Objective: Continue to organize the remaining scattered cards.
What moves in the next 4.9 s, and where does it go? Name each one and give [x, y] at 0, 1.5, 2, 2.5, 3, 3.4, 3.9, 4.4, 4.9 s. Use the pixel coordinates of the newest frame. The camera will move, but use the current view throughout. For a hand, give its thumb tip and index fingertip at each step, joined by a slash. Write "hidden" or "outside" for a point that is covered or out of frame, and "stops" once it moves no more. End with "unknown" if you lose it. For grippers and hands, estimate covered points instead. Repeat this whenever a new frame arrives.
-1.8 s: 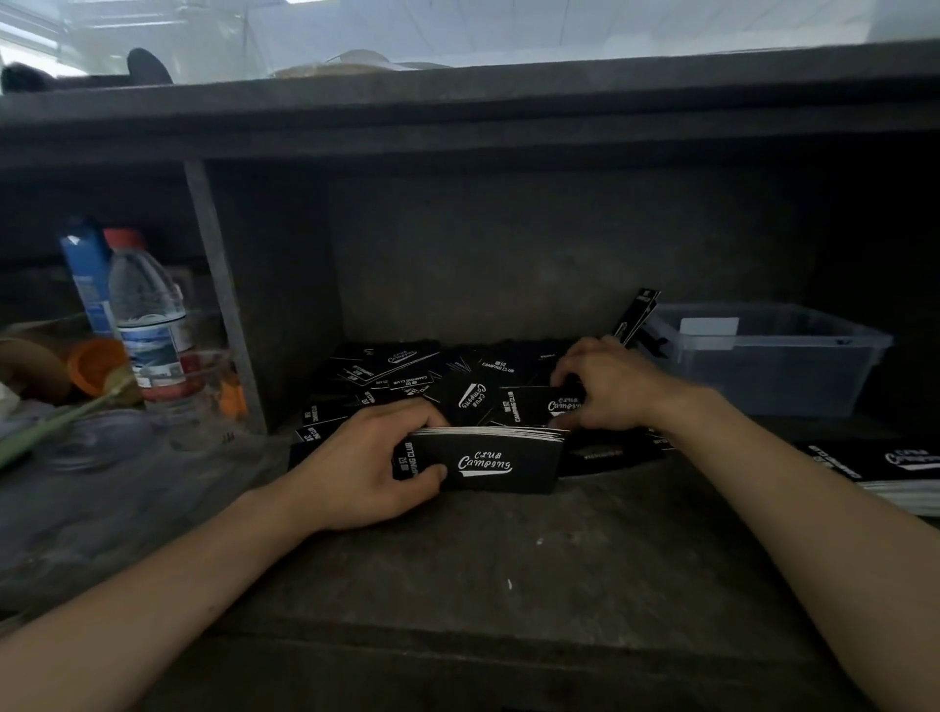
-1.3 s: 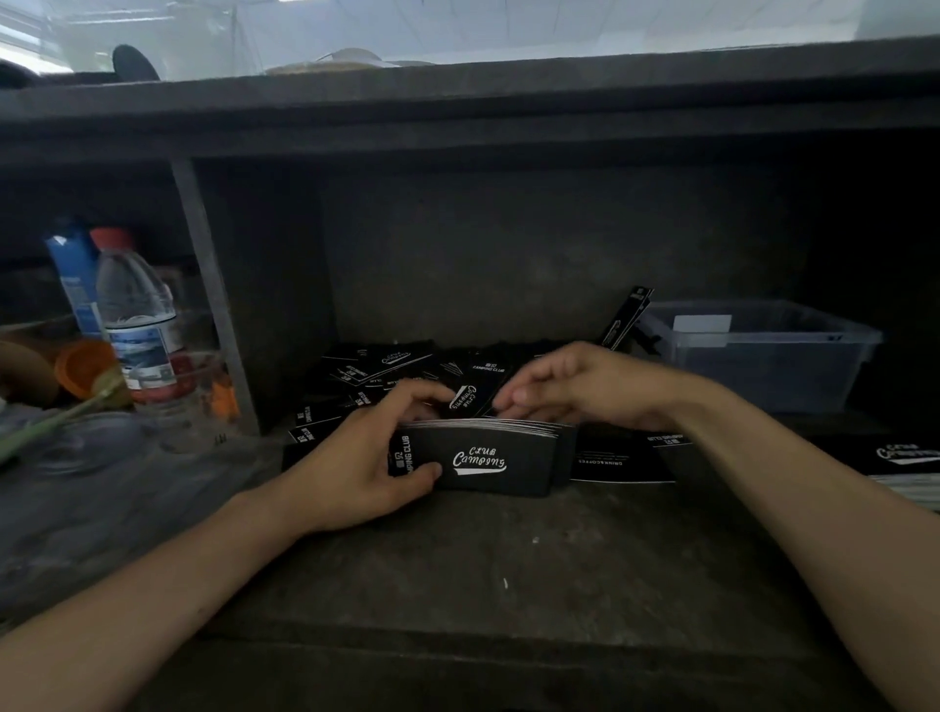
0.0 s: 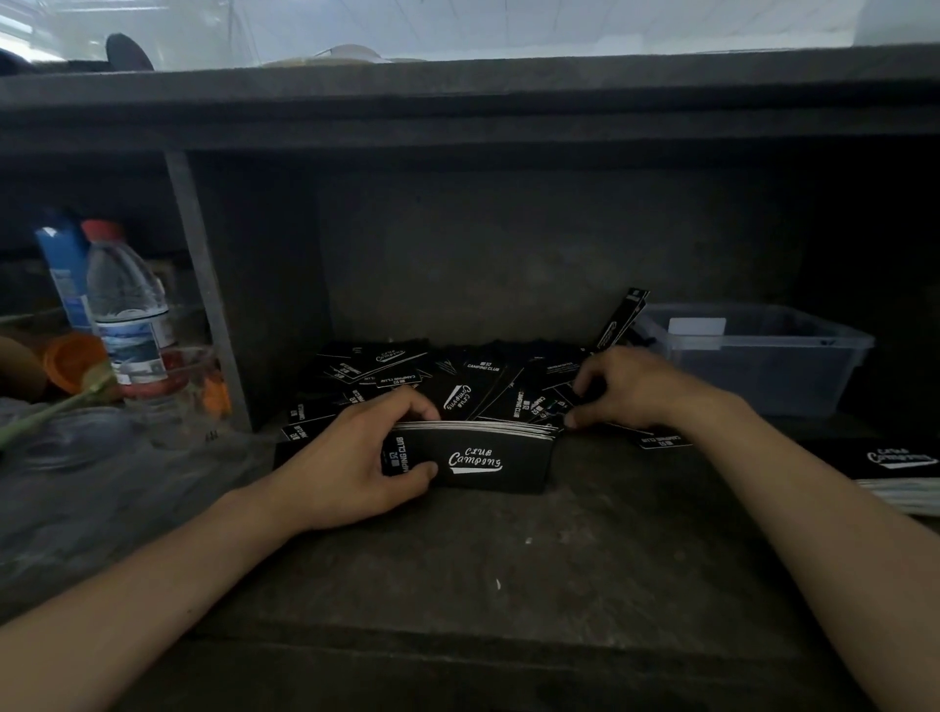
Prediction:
black Camping Club card: hidden [550, 393] [520, 357] hidden hidden hidden hidden hidden hidden
black Camping Club card: hidden hidden hidden hidden hidden hidden hidden [504, 391] [527, 367]
left hand: [441, 467]/[441, 427] [438, 466]/[456, 413] [439, 469]/[451, 417] [437, 466]/[446, 410] [438, 457]/[453, 431] [438, 458]/[454, 436] [440, 462]/[448, 441] [433, 467]/[418, 451] [429, 464]/[427, 446]
right hand: [564, 412]/[577, 389] [564, 402]/[553, 386] [554, 353]/[537, 316] [553, 360]/[542, 359] [581, 377]/[576, 361] [571, 356]/[549, 360] [547, 389]/[504, 359] [517, 421]/[516, 400] [524, 377]/[527, 355]

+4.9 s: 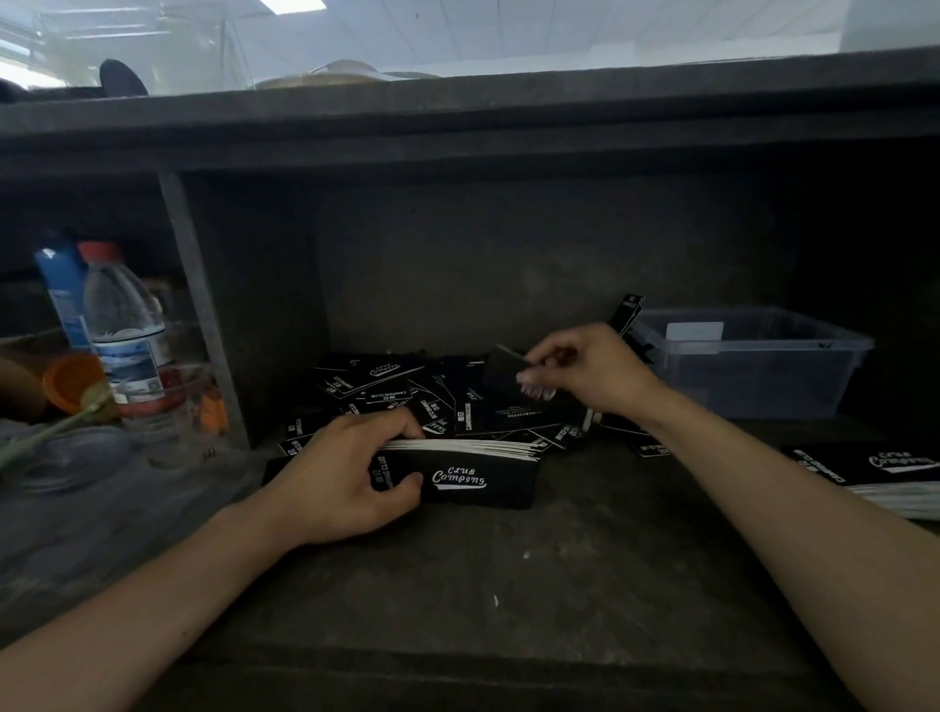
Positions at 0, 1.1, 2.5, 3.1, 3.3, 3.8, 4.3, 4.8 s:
black Camping Club card: hidden [545, 379] [496, 430] hidden hidden hidden hidden hidden
black Camping Club card: hidden hidden hidden hidden [567, 393] [538, 365] [506, 378] [490, 412]
left hand: [425, 478]/[423, 460] [438, 470]/[430, 456] [434, 479]/[445, 430] [435, 477]/[447, 427] [436, 477]/[444, 428] [435, 478]/[434, 440] [433, 478]/[433, 429] [434, 477]/[443, 390]
right hand: [520, 387]/[522, 365] [547, 336]/[543, 322] [506, 426]/[497, 412] [511, 409]/[510, 372] [586, 414]/[546, 379] [575, 379]/[556, 325] [504, 402]/[502, 371] [524, 402]/[519, 385]

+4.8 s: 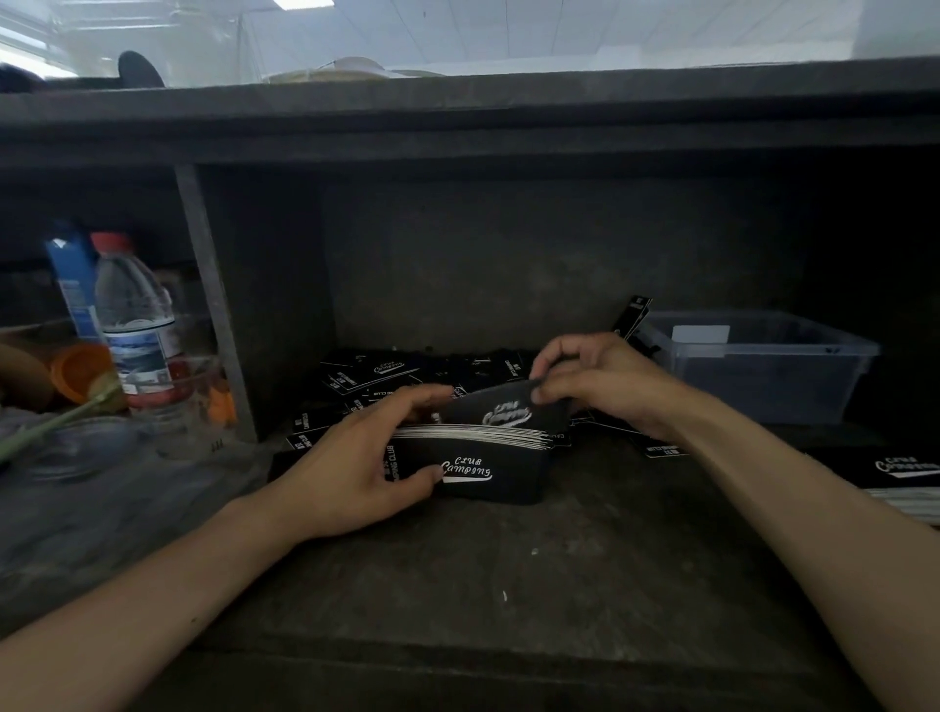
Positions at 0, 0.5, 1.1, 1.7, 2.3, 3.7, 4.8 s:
black Camping Club card: hidden [522, 405] [527, 409] [495, 415] hidden hidden hidden
left hand: [443, 473]/[454, 386] [444, 475]/[442, 432] [443, 476]/[443, 434] [442, 472]/[443, 429] [442, 473]/[442, 431] stops
right hand: [534, 400]/[529, 384] [537, 424]/[530, 407] [537, 436]/[525, 416] [524, 403]/[512, 401] [548, 370]/[534, 356] [579, 347]/[582, 335] [588, 429]/[569, 381]

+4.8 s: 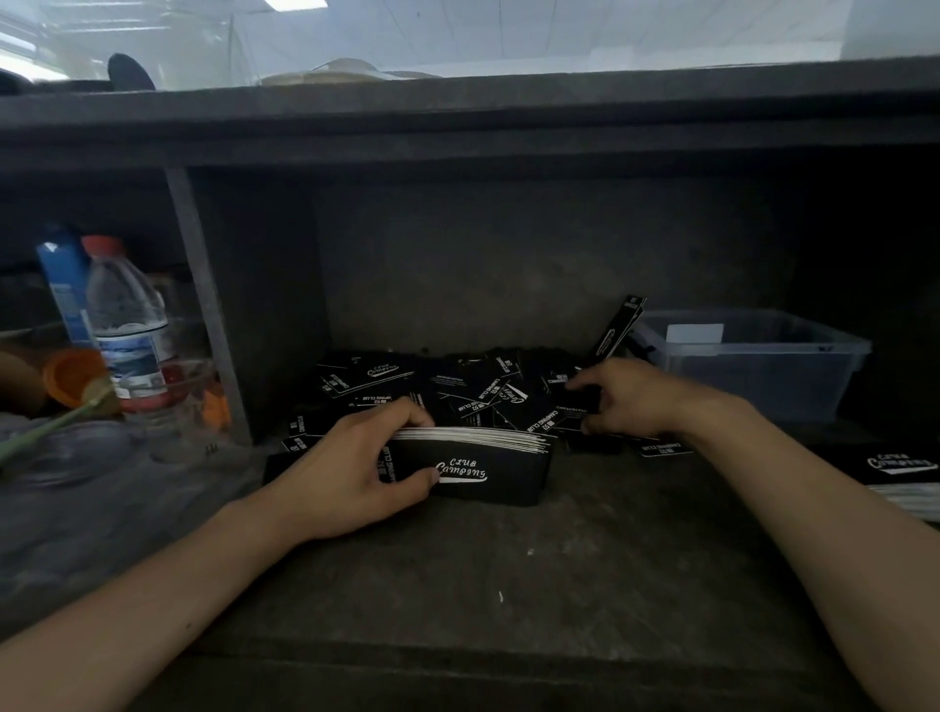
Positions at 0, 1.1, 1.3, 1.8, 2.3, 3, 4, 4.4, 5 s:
black Camping Club card: [576, 396] [545, 362] [523, 403] hidden hidden hidden hidden hidden hidden
black Camping Club card: hidden hidden hidden hidden [575, 338] [492, 410] hidden hidden hidden
black Camping Club card: hidden hidden hidden hidden [598, 433] [598, 433] [577, 426] [500, 424] hidden
left hand: [441, 473]/[438, 439] [442, 473]/[442, 439] [441, 474]/[440, 420] [444, 475]/[459, 412] [444, 474]/[442, 431] [443, 476]/[443, 378] [444, 474]/[452, 423] [441, 475]/[432, 405] [446, 466]/[445, 433]
right hand: [584, 429]/[565, 381] [547, 357]/[559, 346] [533, 400]/[540, 379] [510, 428]/[525, 383] [577, 363]/[591, 326] [551, 426]/[539, 415] [568, 436]/[593, 411] [509, 400]/[497, 394] [585, 403]/[529, 392]

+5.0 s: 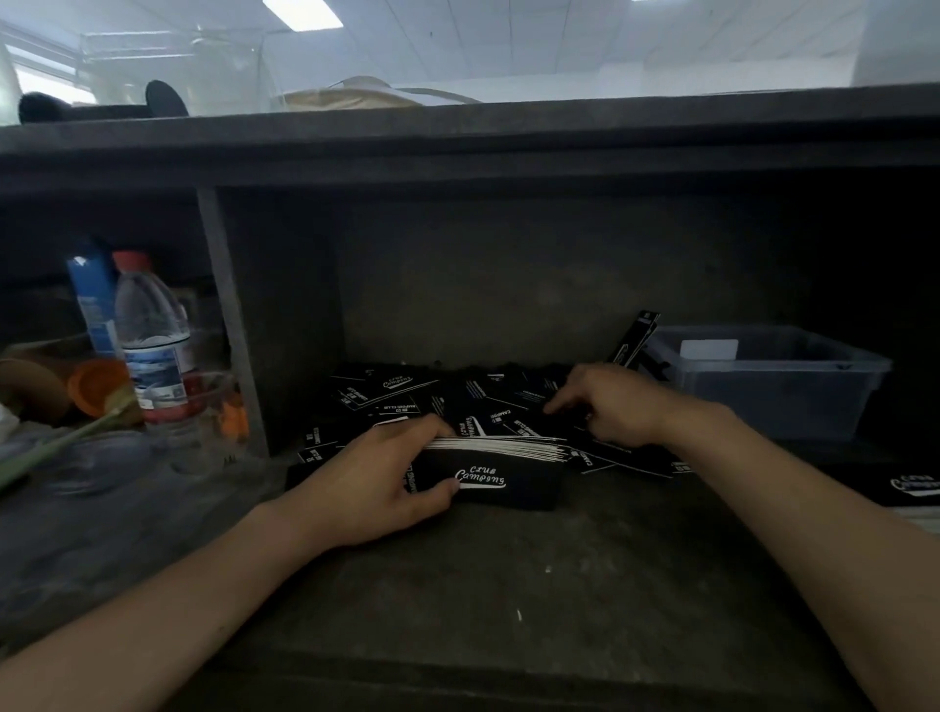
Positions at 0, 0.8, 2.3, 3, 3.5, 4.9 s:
black Camping Club card: hidden hidden [572, 426] [533, 414] [510, 445] hidden
left hand: [461, 481]/[461, 448] [460, 497]/[468, 446] [458, 497]/[460, 454] [460, 501]/[462, 453] [457, 501]/[454, 413] [456, 500]/[456, 403]
right hand: [599, 419]/[542, 407] [545, 395]/[539, 392] [572, 441]/[557, 404] [551, 412]/[544, 398] [502, 417]/[493, 427] [532, 438]/[513, 436]

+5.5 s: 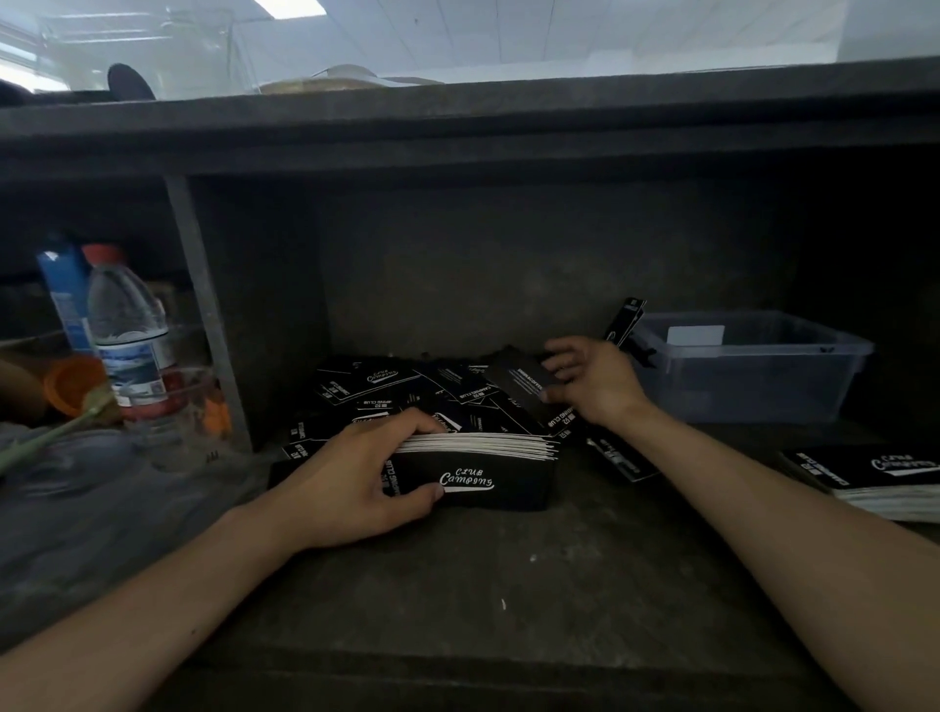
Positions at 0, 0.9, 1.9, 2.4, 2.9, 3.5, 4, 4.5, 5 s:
stack of black printed cards: [467, 471] [467, 474] [465, 470] [467, 471] [467, 473] [494, 477] stops
black Camping Club card: [526, 383] [476, 404] hidden hidden hidden hidden hidden hidden hidden
black Camping Club card: hidden hidden hidden [553, 349] [509, 410] hidden hidden hidden hidden
black Camping Club card: [623, 455] [623, 455] [623, 455] [623, 455] [623, 455] [645, 472] [604, 406] hidden hidden
left hand: [443, 488]/[449, 439] [443, 493]/[440, 403] [442, 492]/[436, 425] [441, 489]/[448, 436] [442, 495]/[445, 389] [460, 484]/[480, 437] [475, 491]/[469, 438] [475, 484]/[475, 429] [476, 484]/[476, 441]
right hand: [541, 403]/[545, 354] [506, 416]/[503, 392] [587, 425]/[615, 400] [567, 361]/[608, 284] [551, 415]/[539, 413] [656, 485]/[607, 456] [603, 385]/[591, 355] [544, 404]/[531, 385] [589, 426]/[525, 400]

